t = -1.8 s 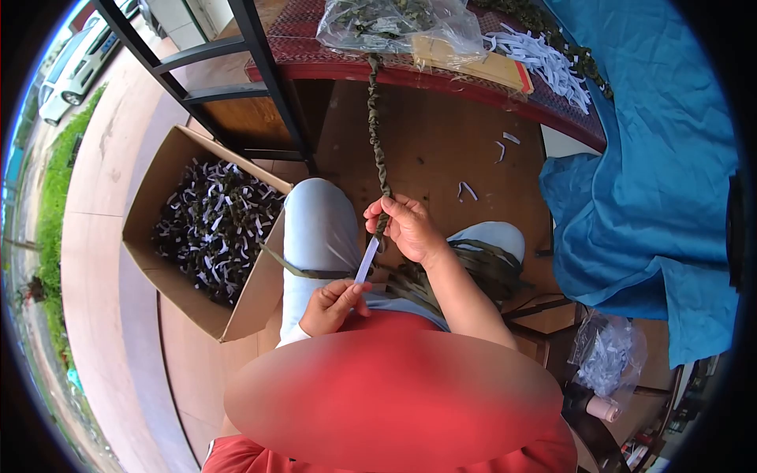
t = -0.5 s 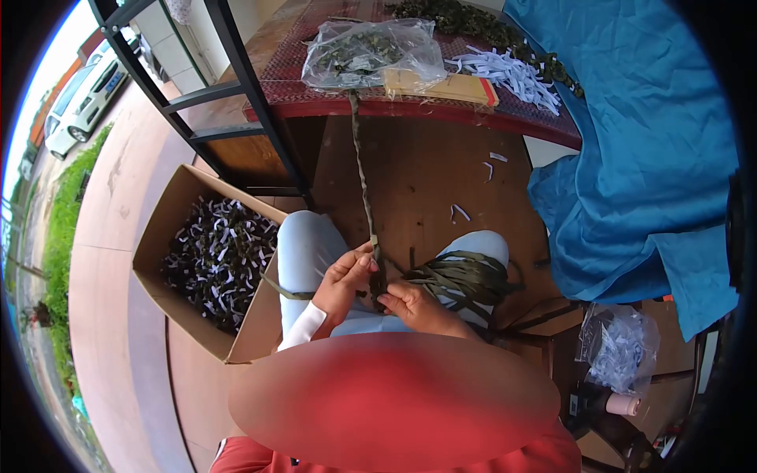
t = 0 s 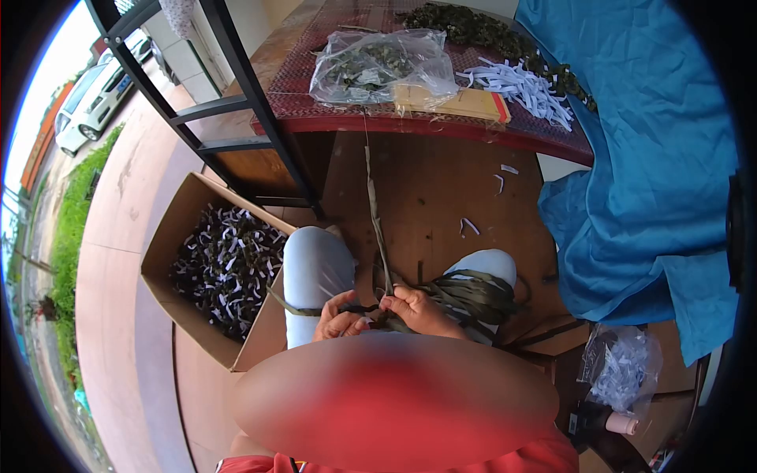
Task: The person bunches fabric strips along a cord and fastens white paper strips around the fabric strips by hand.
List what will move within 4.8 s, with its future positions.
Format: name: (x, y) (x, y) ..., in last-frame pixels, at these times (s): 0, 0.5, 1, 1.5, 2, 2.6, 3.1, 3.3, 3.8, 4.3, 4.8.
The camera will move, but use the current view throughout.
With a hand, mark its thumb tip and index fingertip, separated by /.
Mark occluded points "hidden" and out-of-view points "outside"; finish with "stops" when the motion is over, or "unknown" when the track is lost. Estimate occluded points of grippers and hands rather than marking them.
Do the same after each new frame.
olive green fabric strip: (383, 260) (368, 257) (369, 263) (356, 271) (373, 278) (403, 289) (392, 276) (413, 257) (405, 225) (394, 188) hidden
white paper strip: (367, 319) (359, 313) (351, 307) (354, 279) (378, 245) (402, 249) (386, 251) (400, 250) (376, 236) (397, 152) (328, 266)
left hand: (360, 317)/(365, 320) (366, 293)/(374, 303) (349, 308)/(357, 315) (353, 283)/(365, 285) (367, 255)/(378, 261) (368, 297)/(373, 301) (366, 224)/(367, 243) (391, 257)/(396, 268) (359, 212)/(367, 211) (353, 205)/(356, 201) (309, 258)/(305, 263)
right hand: (386, 298)/(386, 303) (395, 266)/(381, 268) (370, 293)/(376, 296) (374, 272)/(363, 262) (383, 281)/(382, 282) (410, 262)/(406, 280) (397, 277)/(404, 275) (413, 243)/(416, 247) (392, 230)/(391, 228) (385, 166)/(379, 173) (347, 284)/(346, 276)

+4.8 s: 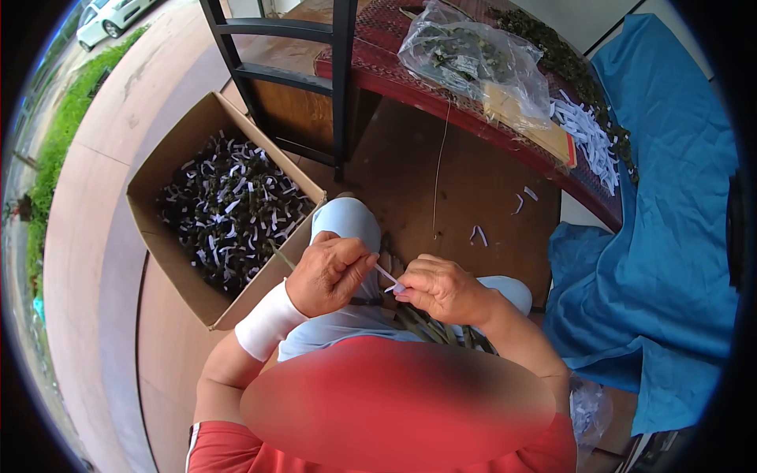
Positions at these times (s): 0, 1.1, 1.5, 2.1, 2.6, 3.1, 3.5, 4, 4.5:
white paper strip: (388, 277) (273, 254) (290, 237) hidden hidden hidden hidden hidden hidden
olive green fabric strip: (361, 302) (361, 302) (361, 302) (287, 276) (339, 256) (395, 301) (419, 283) (419, 265) (427, 255)
left hand: (370, 263)/(363, 266) (245, 243)/(250, 258) (259, 253)/(264, 270) (238, 274)/(259, 279) (340, 283)/(354, 278) (401, 308)/(402, 289) (414, 290)/(415, 286) (416, 264)/(421, 269) (429, 251)/(429, 254)
right hand: (402, 300)/(403, 290) (279, 288)/(276, 282) (311, 281)/(305, 251) (308, 296)/(310, 282) (377, 316)/(370, 288) (398, 308)/(398, 303) (418, 296)/(415, 296) (421, 279)/(412, 275) (429, 267)/(419, 266)

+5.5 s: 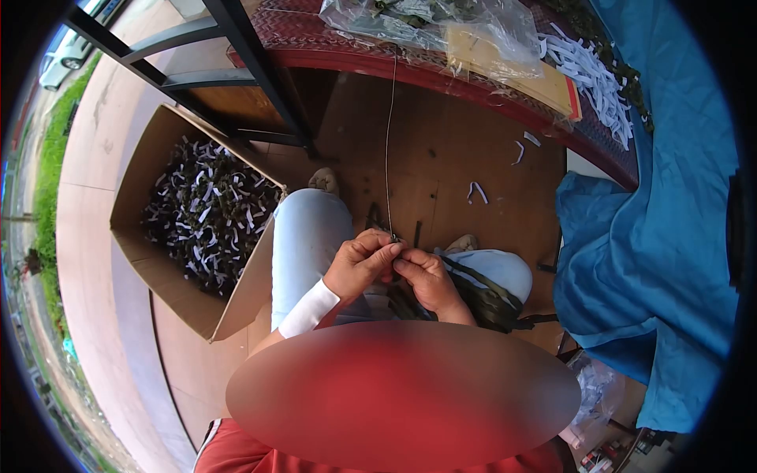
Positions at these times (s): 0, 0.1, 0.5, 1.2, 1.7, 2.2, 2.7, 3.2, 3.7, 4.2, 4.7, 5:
olive green fabric strip: hidden hidden hidden hidden hidden hidden hidden hidden hidden (207, 255) (311, 320) (333, 325)
white paper strip: hidden hidden hidden hidden hidden hidden hidden hidden hidden (193, 268) (310, 358) (315, 368)
olive green fabric strip: (397, 246) (397, 246) (395, 156) (392, 135) (397, 125) (376, 131) (365, 123) (347, 133) (383, 135) (368, 138) stops
left hand: (394, 248)/(402, 249) (395, 244)/(401, 246) (376, 186)/(381, 175) (389, 213)/(391, 204) (385, 151)/(389, 153) (375, 176)/(377, 173) (358, 190)/(365, 182) (211, 249)/(213, 246) (189, 225)/(189, 229) (201, 277)/(199, 269) (298, 324)/(295, 310) (304, 316)/(301, 314)
right hand: (397, 263)/(386, 263) (397, 259)/(387, 262) (394, 92)/(384, 103) (387, 117)/(376, 130) (395, 184)/(390, 193) (361, 208)/(360, 208) (367, 215)/(364, 213) (363, 191)/(354, 211) (416, 177)/(395, 189) (247, 261)/(244, 261) (314, 327)/(294, 286) (344, 342)/(334, 310)

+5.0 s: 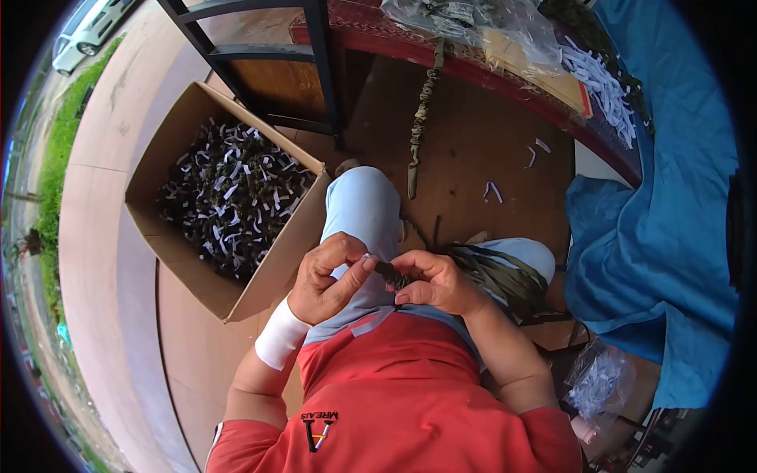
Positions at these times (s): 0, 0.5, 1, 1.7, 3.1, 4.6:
olive green fabric strip: (393, 276) (393, 305) (393, 300) (384, 275) hidden hidden
white paper strip: (370, 323) (392, 339) (389, 342) (379, 261) (391, 313) hidden
left hand: (367, 263)/(364, 261) (360, 262)/(356, 279) (367, 266)/(369, 279) (365, 261)/(369, 265) (378, 306)/(385, 320) (244, 224)/(257, 215)
right hand: (400, 296)/(389, 266) (399, 322)/(404, 307) (401, 329)/(399, 302) (381, 298)/(377, 280) (399, 326)/(402, 319) (441, 242)/(438, 223)

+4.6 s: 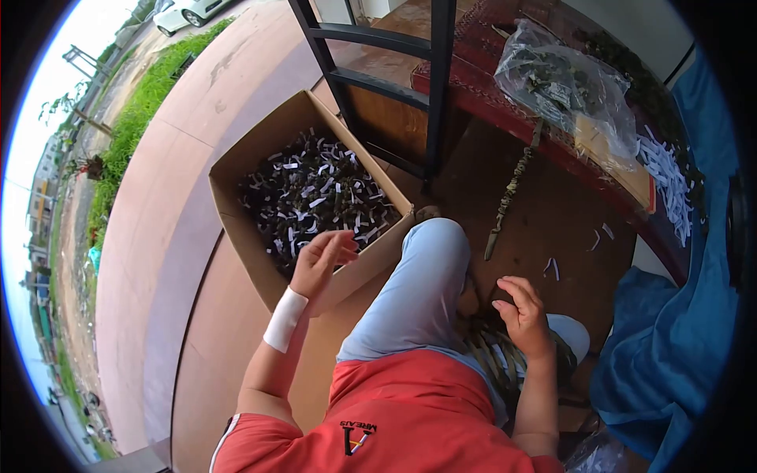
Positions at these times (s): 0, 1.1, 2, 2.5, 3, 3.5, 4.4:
olive green fabric strip: (511, 189) (523, 187) (529, 200) stops
white paper strip: hidden hidden (640, 268) (562, 312) (514, 333) (517, 314) (519, 279)
left hand: (339, 239)/(352, 235) (509, 264)/(512, 252) (582, 290)/(593, 266) (550, 321)/(554, 321) (515, 323)/(515, 312) (493, 325)/(492, 319) (492, 287)/(492, 280)
right hand: (502, 302)/(504, 285) (658, 238)/(664, 231) (651, 251)/(650, 245) (568, 329)/(562, 314) (527, 319)/(526, 323) (505, 320)/(506, 322) (531, 282)/(527, 281)

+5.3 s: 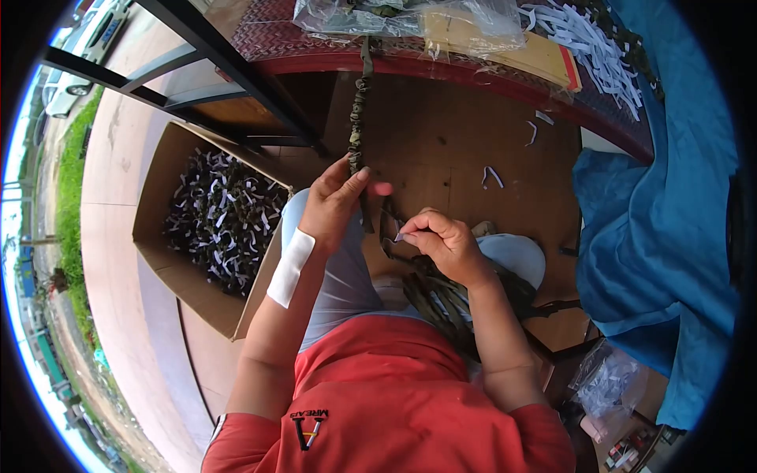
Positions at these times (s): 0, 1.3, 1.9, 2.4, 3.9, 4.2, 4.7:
olive green fabric strip: (356, 136) (359, 132) (360, 138) (371, 141) (369, 163) (367, 164) (366, 217)
white paper strip: (400, 235) (379, 222) (375, 233) hidden (381, 280) (358, 301) (374, 342)
left hand: (361, 168)/(371, 158) (367, 208)/(382, 197) (365, 218)/(376, 209) (372, 244)/(377, 240) (381, 291)/(390, 292) (350, 333)/(362, 334) (362, 330)/(374, 344)
right hand: (410, 238)/(406, 234) (388, 221)/(385, 220) (384, 228)/(384, 228) (394, 243)/(393, 237) (378, 237)/(374, 246) (370, 246)/(364, 256) (387, 338)/(369, 346)

